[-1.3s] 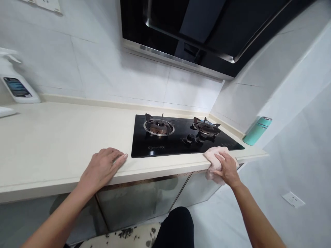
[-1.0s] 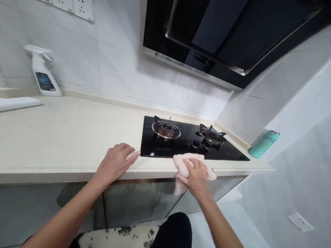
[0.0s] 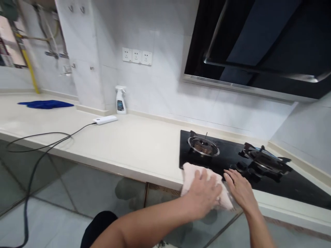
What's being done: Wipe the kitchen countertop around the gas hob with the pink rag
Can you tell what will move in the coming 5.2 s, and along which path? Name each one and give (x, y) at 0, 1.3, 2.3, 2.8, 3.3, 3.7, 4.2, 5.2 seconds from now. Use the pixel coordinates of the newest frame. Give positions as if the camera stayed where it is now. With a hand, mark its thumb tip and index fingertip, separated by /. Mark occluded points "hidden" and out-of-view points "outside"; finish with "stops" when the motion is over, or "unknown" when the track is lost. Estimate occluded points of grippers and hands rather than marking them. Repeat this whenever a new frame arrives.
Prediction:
pink rag: (204, 185) (145, 173) (115, 150) (147, 131) (175, 134) (173, 163) (120, 142) (164, 168)
left hand: (219, 201)/(218, 186) (162, 167)/(156, 157) (127, 151)/(120, 140) (156, 132)/(149, 125) (183, 136)/(179, 134) (175, 173)/(174, 167) (127, 144)/(125, 133) (166, 162)/(166, 163)

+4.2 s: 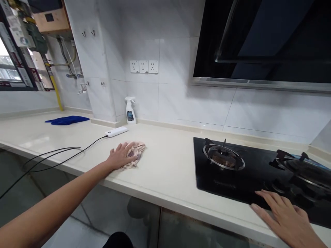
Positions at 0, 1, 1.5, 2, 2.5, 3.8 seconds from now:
pink rag: (130, 155) (179, 188) (203, 168) (249, 188) (278, 214) (86, 165)
left hand: (137, 156)/(135, 145) (181, 180)/(181, 181) (207, 175)/(209, 174) (274, 206)/(264, 180) outside/(315, 238) (89, 165)/(87, 159)
right hand: (254, 208)/(253, 195) (251, 202)/(248, 188) (264, 196)/(255, 184) outside/(314, 201) (324, 211)/(304, 200) unknown

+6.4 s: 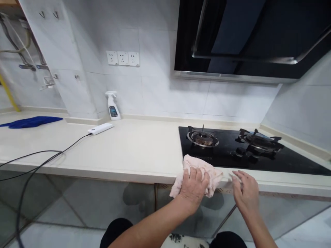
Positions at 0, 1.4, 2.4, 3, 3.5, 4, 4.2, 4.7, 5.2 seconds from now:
pink rag: (197, 176) (222, 179) (190, 176) (195, 177) (266, 182) (283, 170) (278, 167) (165, 170) (253, 176)
left hand: (205, 189)/(208, 175) (149, 154)/(147, 156) (155, 157)/(152, 156) (148, 153)/(145, 156) (149, 155)/(146, 156) (151, 157)/(150, 155) unknown
right hand: (233, 179)/(232, 173) (222, 189)/(222, 177) (177, 178)/(176, 168) (193, 182)/(187, 177) (272, 192)/(264, 176) (285, 163)/(290, 160) (270, 165)/(276, 164) (156, 174)/(163, 164) (256, 167)/(258, 171)

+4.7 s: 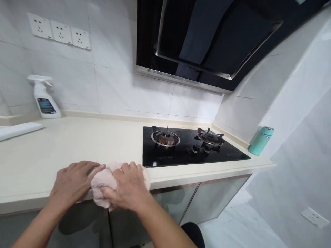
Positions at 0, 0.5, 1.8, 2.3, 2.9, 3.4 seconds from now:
pink rag: (117, 183) (204, 171) (141, 187) (224, 167) (127, 181) (131, 181)
left hand: (97, 170)/(99, 167) (100, 167)/(99, 168) (98, 167)/(98, 170) (101, 166)/(100, 170) (99, 166)/(100, 168) (141, 182)/(136, 175)
right hand: (103, 191)/(116, 175) (206, 163)/(207, 166) (137, 188)/(140, 181) (225, 162)/(226, 165) (113, 185)/(121, 176) (174, 158)/(173, 156)

